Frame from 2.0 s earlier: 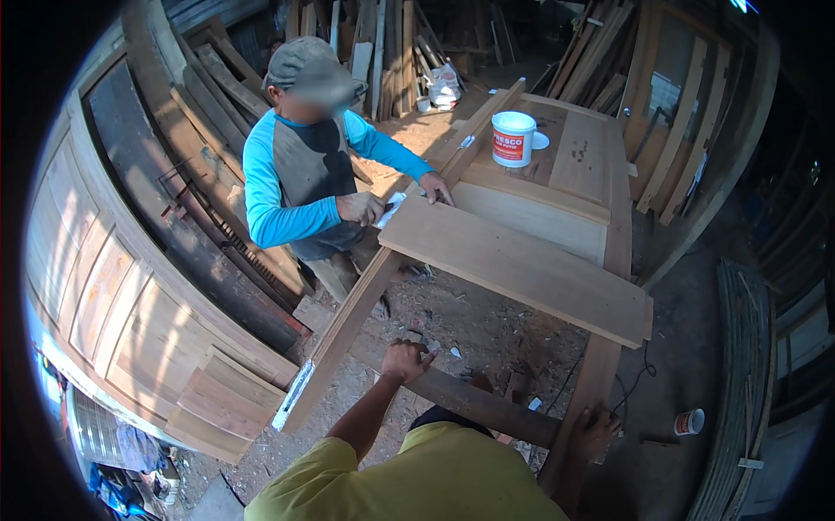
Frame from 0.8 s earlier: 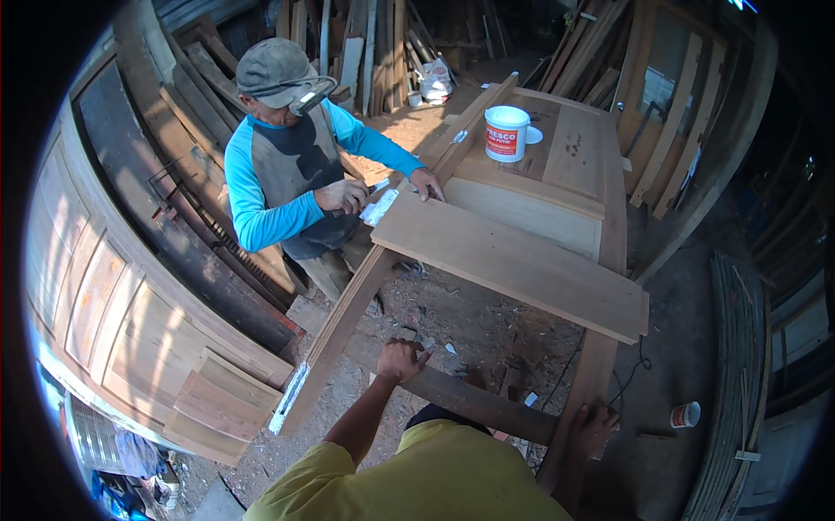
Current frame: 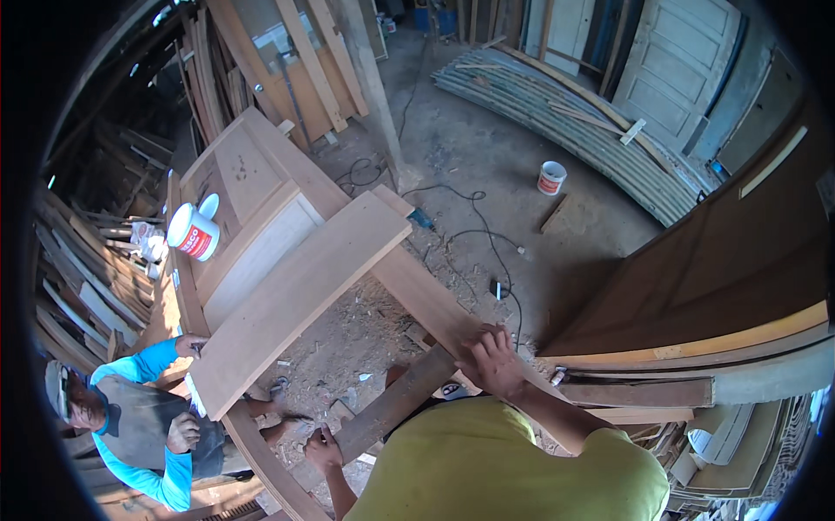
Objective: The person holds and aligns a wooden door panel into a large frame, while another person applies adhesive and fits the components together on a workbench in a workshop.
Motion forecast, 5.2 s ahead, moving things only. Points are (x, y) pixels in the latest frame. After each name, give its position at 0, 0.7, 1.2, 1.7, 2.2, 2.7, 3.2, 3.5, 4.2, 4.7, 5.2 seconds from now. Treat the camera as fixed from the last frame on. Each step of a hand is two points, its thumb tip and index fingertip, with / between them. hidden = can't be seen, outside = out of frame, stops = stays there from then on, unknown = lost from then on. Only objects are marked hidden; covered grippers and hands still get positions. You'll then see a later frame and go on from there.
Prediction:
left hand: (323, 424)/(324, 433) (333, 412)/(333, 419) (336, 419)/(338, 426) (339, 421)/(339, 428) (340, 422)/(340, 430) (335, 419)/(339, 427) stops
right hand: (460, 367)/(467, 341) (416, 334)/(417, 313) (408, 287)/(428, 272) (417, 286)/(438, 270) (417, 285)/(436, 270) (423, 284)/(439, 268) (421, 281)/(437, 267) stops

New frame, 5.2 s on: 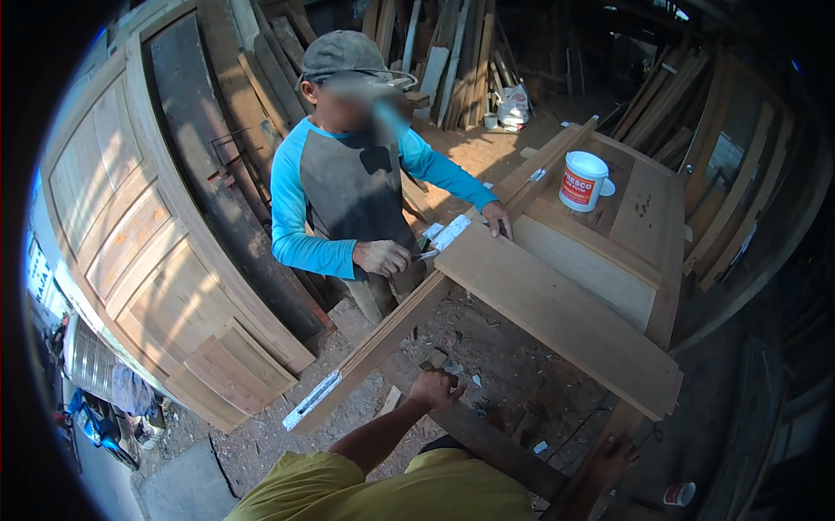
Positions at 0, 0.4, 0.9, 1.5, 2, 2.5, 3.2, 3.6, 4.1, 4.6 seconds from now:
right hand: (613, 436)/(628, 442) (613, 438)/(628, 441) (613, 437)/(628, 441) (614, 437)/(627, 442) (613, 436)/(626, 442) (698, 459)/(712, 476) (615, 426)/(639, 427) stops

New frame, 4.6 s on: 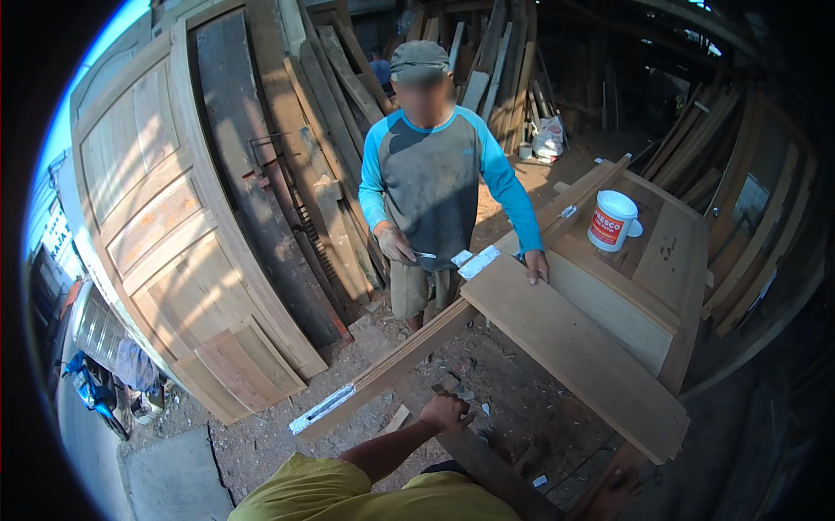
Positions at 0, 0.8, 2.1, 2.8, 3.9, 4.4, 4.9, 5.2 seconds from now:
wide wooden board with tenon ends: (578, 354) (578, 354) (573, 355) (569, 354) (530, 392) (529, 386) (529, 396) (531, 395)
right hand: (620, 468)/(637, 469) (622, 470)/(636, 470) (640, 422)/(675, 401) (630, 435)/(653, 416) (558, 476)/(583, 461) (593, 495)/(616, 497) (592, 505)/(615, 503) (591, 504)/(615, 504)

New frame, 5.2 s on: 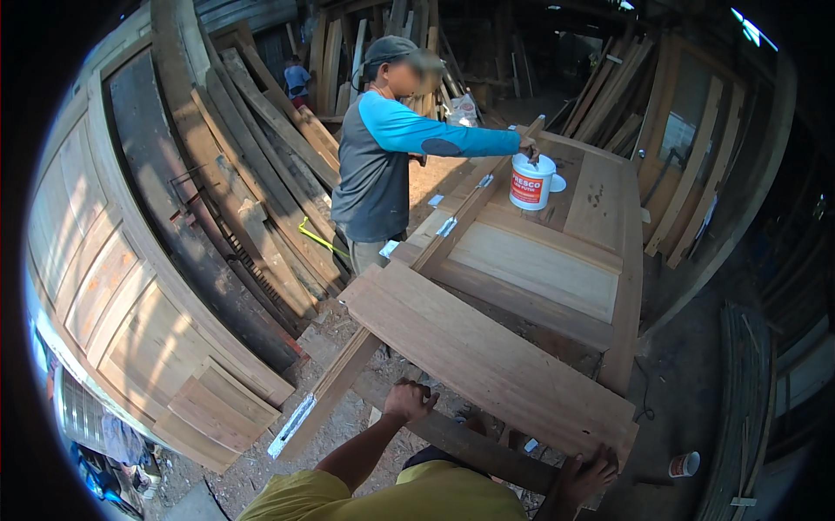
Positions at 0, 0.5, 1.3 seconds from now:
wide wooden board with tenon ends: (487, 363) (487, 364) (503, 372)
left hand: (438, 396)/(427, 397) (438, 396)/(426, 397) (423, 390)/(410, 391)

